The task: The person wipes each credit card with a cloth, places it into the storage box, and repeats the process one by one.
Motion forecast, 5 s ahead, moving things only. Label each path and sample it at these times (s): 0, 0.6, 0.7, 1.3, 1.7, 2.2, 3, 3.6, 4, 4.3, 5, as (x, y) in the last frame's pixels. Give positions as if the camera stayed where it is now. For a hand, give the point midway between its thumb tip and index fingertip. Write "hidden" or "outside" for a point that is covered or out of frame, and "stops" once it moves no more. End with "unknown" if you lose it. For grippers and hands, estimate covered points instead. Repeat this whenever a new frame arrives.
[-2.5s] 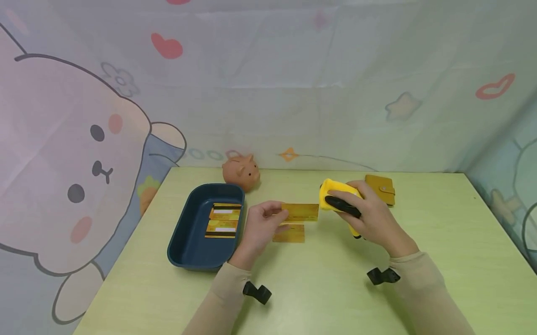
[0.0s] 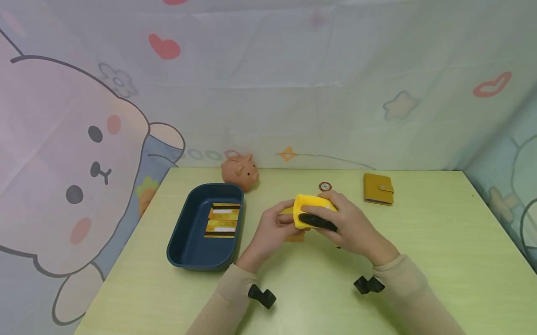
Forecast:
yellow and black handheld scanner: (314, 213) (313, 213) (314, 213) (323, 210) (327, 208) (329, 203) (338, 197) stops
gold credit card: (290, 215) (289, 212) (289, 211) (296, 210) (296, 210) (295, 209) (274, 205) (245, 202) (217, 214) (211, 228) (213, 245)
left hand: (300, 209) (294, 206) (291, 205) (285, 203) (283, 203) (281, 203) (261, 197) (233, 195) (208, 204) (204, 217) (207, 234)
right hand: (305, 217) (304, 218) (305, 218) (313, 215) (317, 210) (319, 207) (327, 202) stops

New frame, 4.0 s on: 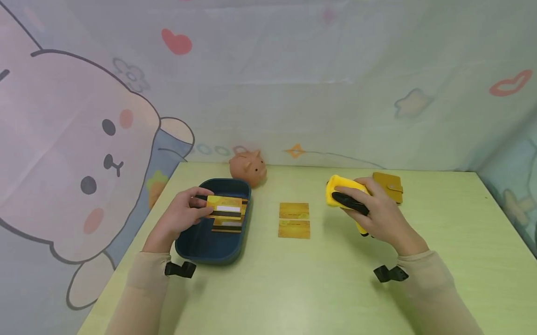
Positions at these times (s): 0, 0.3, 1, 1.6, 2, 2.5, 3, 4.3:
gold credit card: (224, 208) (219, 222) (220, 239) (220, 240) (221, 241) (221, 241) (221, 242) hidden
left hand: (216, 199) (212, 212) (214, 228) (216, 229) (216, 226) (220, 227) (221, 227) (277, 220)

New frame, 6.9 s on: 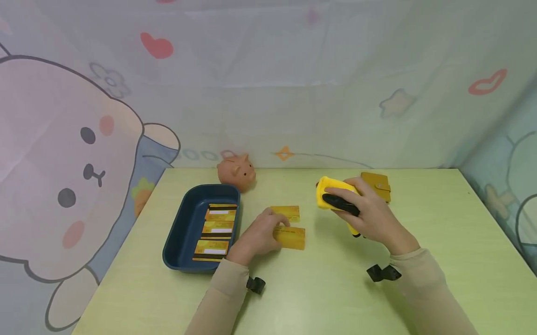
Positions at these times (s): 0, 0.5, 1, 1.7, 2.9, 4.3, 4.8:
yellow and black handheld scanner: (336, 195) (333, 198) (318, 209) (312, 212) (323, 207) (339, 197) (339, 196)
gold credit card: (289, 237) (293, 232) (300, 224) hidden (298, 209) stops
left hand: (281, 232) (285, 223) (291, 214) (299, 213) (288, 203) stops
right hand: (325, 201) (321, 204) (309, 212) (302, 218) (313, 213) (329, 203) (329, 202)

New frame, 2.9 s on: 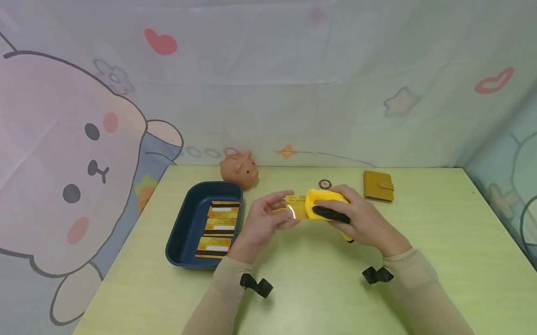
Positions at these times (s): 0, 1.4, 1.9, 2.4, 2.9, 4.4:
yellow and black handheld scanner: (326, 206) (342, 195) (343, 194) (339, 197) (330, 203) (324, 207)
right hand: (316, 211) (332, 201) (332, 201) (328, 203) (318, 208) (313, 212)

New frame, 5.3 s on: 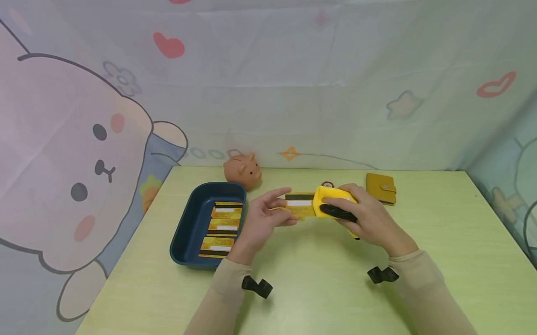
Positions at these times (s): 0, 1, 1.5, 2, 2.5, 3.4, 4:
gold credit card: (300, 206) (257, 195) (216, 200) (217, 220) (222, 226) stops
left hand: (288, 199) (246, 190) (207, 194) (211, 211) (215, 216) (218, 208) (277, 205)

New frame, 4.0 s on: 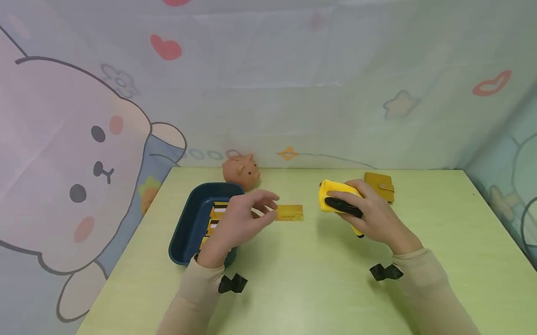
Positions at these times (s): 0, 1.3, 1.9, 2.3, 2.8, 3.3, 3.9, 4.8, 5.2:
yellow and black handheld scanner: (339, 198) (335, 200) (334, 201) (335, 200) (331, 203) (327, 205) (316, 210) (323, 205) (329, 204)
gold credit card: (289, 212) (290, 213) (293, 218) (299, 220) (304, 217) (302, 214) (300, 211) (298, 206) (300, 204)
left hand: (275, 205) (279, 207) (283, 217) (288, 212) (295, 208) (298, 207) (304, 208) (294, 201) (289, 198)
right hand: (328, 204) (324, 207) (324, 207) (325, 205) (321, 207) (317, 210) (307, 214) (313, 211) (319, 209)

